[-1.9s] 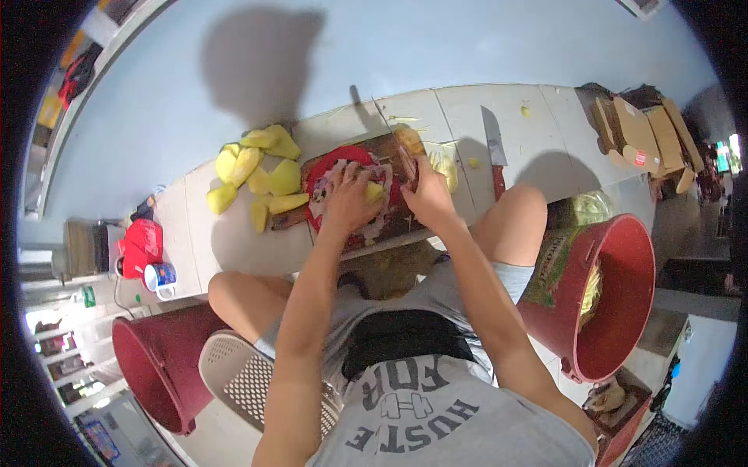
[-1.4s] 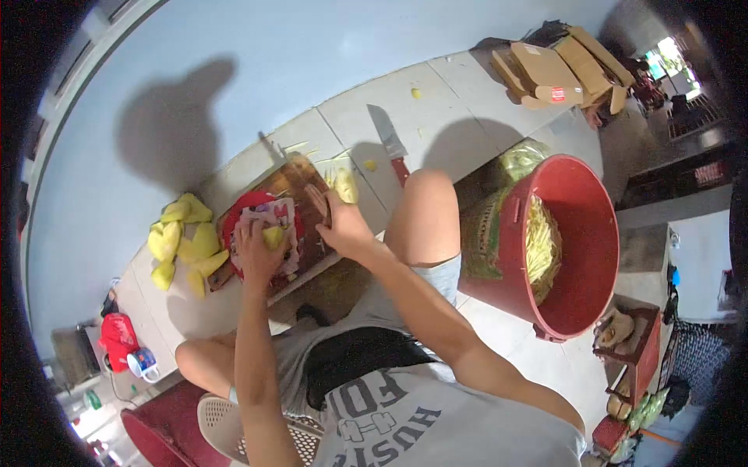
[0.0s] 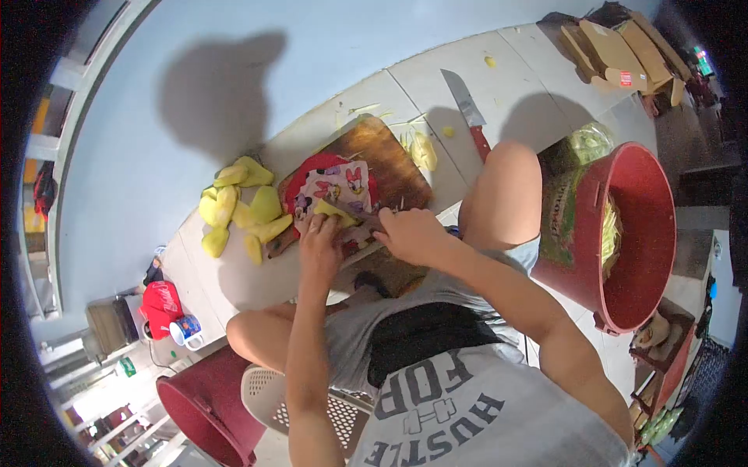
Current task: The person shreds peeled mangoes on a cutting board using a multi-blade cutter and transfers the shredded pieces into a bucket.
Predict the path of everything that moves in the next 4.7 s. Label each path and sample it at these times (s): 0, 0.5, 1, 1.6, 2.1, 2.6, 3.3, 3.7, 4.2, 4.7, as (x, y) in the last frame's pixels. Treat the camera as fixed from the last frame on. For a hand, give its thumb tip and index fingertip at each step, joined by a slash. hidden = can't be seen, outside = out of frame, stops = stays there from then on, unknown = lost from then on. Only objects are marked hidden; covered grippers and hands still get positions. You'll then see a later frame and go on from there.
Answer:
multi-blade knife with wooden handle: (363, 218) (344, 223) (339, 230) (346, 226) (342, 232) (340, 236) (345, 227) (341, 236) stops
left hand: (335, 237)/(336, 217) (340, 240)/(340, 217) (330, 240)/(331, 228) (332, 246)/(335, 226) (330, 238)/(333, 222) (331, 240)/(333, 223) (331, 241)/(331, 224) (331, 244)/(333, 227) (336, 247)/(332, 228) (329, 246)/(329, 233)
right hand: (379, 235)/(394, 222) (368, 236)/(375, 223) (366, 243)/(373, 232) (363, 250)/(374, 236) (366, 249)/(373, 238) (367, 247)/(373, 235) (368, 242)/(373, 232) (362, 252)/(369, 240) stops

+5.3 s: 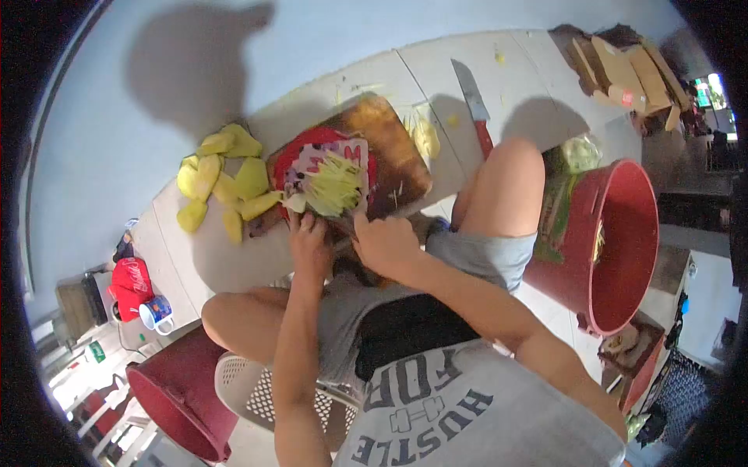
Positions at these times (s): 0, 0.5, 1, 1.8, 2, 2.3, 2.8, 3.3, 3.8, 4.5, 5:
multi-blade knife with wooden handle: (340, 222) (337, 229) (334, 219) (337, 224) (334, 225) (333, 232) (334, 240) (338, 242) (341, 240) (376, 194) (372, 212)
left hand: (326, 233)/(325, 218) (327, 228)/(327, 214) (325, 231)/(324, 218) (323, 226)/(321, 214) (324, 234)/(321, 220) (324, 239)/(320, 222) (326, 236)/(319, 219) (323, 238)/(319, 221) (322, 237)/(318, 226) (303, 228)/(293, 213) (331, 232)/(337, 203)
right hand: (353, 238)/(364, 220) (356, 249)/(370, 237) (349, 240)/(361, 225) (352, 239)/(363, 222) (351, 246)/(360, 229) (352, 252)/(362, 241) (360, 258)/(366, 250) (358, 262)/(368, 250) (360, 260)/(372, 250) (400, 229)/(401, 215) (391, 237)/(387, 224)

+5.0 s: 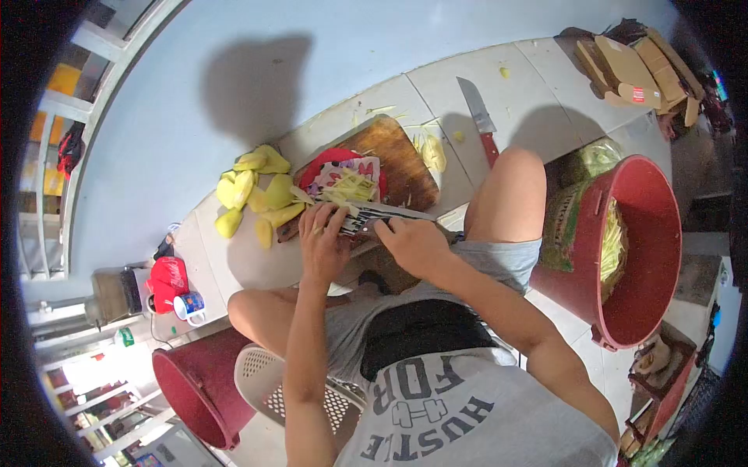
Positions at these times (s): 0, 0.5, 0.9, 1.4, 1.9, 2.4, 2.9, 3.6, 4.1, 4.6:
multi-blade knife with wooden handle: (374, 217) (374, 212) (369, 222) (373, 205) (367, 206) (371, 212) (371, 227) (342, 147) stops
peeled mango piece: (348, 190) (348, 190) (348, 190) (348, 190) (348, 190) (348, 190) (348, 190) (336, 204) (342, 203) (345, 200)
left hand: (341, 236)/(343, 209) (335, 243)/(346, 217) (326, 219)/(320, 189) (315, 195)/(305, 182) (308, 202)/(299, 187) (310, 227)/(298, 204) (328, 226)/(337, 193) (319, 225)/(313, 228) (313, 219)/(310, 221) (310, 199)/(311, 194)
right hand: (391, 240)/(387, 228) (398, 235)/(395, 221) (399, 242)/(394, 228) (395, 235)/(398, 211) (386, 235)/(388, 213) (393, 242)/(393, 218) (402, 248)/(391, 230) (366, 172)/(365, 163) (369, 182)/(365, 160) (365, 171)/(363, 148)

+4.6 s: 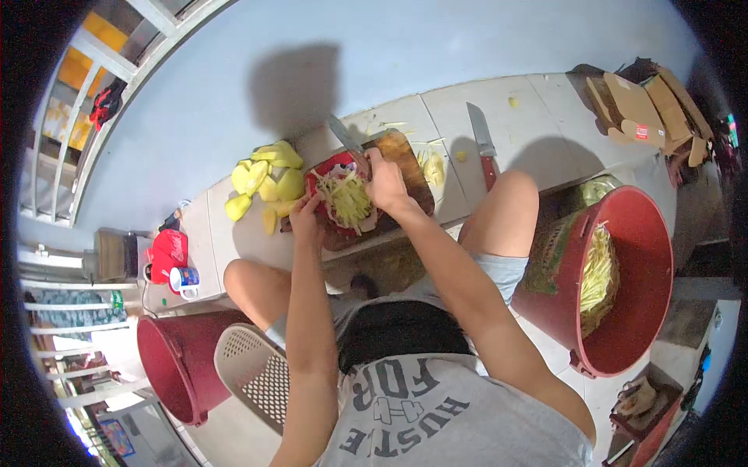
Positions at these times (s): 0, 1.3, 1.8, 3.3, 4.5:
multi-blade knife with wooden handle: (354, 149) (669, 229) (480, 167) (377, 195) (379, 196)
red and white cartoon-print cloth: (342, 194) (602, 215) (367, 150) (358, 189) (358, 189)
peeled mango piece: (347, 198) (607, 286) hidden hidden hidden
peeled mango piece: (290, 184) (290, 184) (290, 184) (290, 184) (331, 169)
left hand: (317, 194)/(318, 190) (602, 186)/(601, 183) (330, 136)/(330, 134) (314, 182)/(306, 170) (324, 171)/(321, 158)
right hand: (369, 175)/(370, 153) (649, 253)/(669, 246) (486, 207)/(498, 187) (387, 221)/(396, 209) (386, 220)/(396, 208)

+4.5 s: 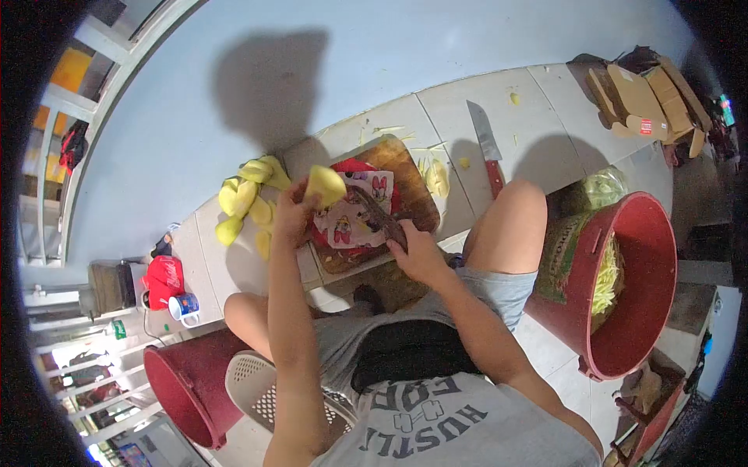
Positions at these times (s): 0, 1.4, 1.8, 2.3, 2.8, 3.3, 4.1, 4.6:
multi-blade knife with wooden handle: (381, 217) (365, 238) (362, 245) (356, 229) (357, 239) (356, 232) (355, 234) (354, 242)
peeled mango piece: (325, 186) (341, 227) (343, 227) (347, 227) stops
left hand: (318, 193)/(313, 177) (340, 227)/(332, 219) (336, 235)/(330, 214) (336, 236)/(330, 217) (341, 238)/(326, 213) (340, 234)/(333, 217) (341, 234)/(334, 219) (330, 236)/(325, 216)
right hand: (391, 243)/(400, 228) (376, 260)/(386, 246) (375, 276)/(388, 262) (363, 250)/(376, 244) (378, 274)/(391, 266) (369, 259)/(381, 249) (369, 258)/(381, 251) (374, 274)/(389, 267)

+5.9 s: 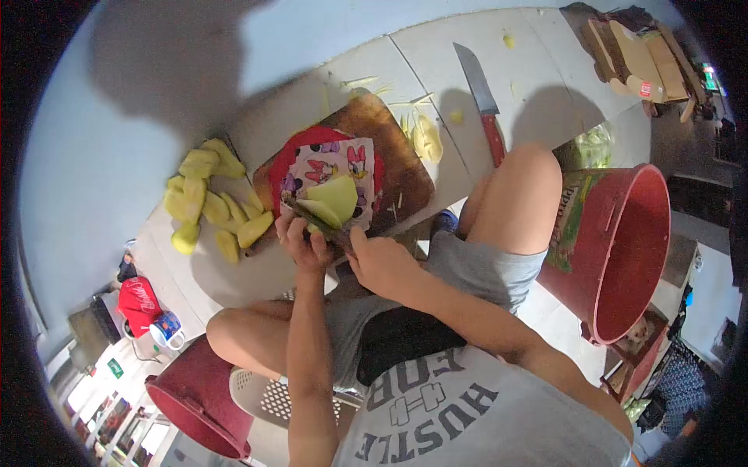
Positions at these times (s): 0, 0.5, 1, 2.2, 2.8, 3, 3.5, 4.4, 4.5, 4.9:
multi-blade knife with wooden handle: (327, 229) (339, 231) (404, 210) (423, 221) (384, 213) (372, 207) (342, 206) (362, 204) (349, 213) (362, 210)
peeled mango piece: (328, 203) (332, 205) (334, 207) (338, 192) (328, 202) (330, 198) (329, 185) (335, 193) (335, 188) (335, 195)
left hand: (318, 229)/(302, 214) (317, 225)/(305, 213) (344, 220)/(315, 200) (349, 189)/(334, 171) (326, 217)/(312, 191) (324, 224)/(325, 198) (322, 217)/(323, 195) stops
right hand: (350, 253)/(362, 240) (368, 265)/(381, 249) (420, 253)/(433, 231) (432, 261)/(443, 244) (394, 240)/(409, 227) (382, 234)/(397, 222) (361, 246)/(374, 228) (386, 235)/(389, 224) (384, 240)/(387, 230) (374, 233)/(386, 221)

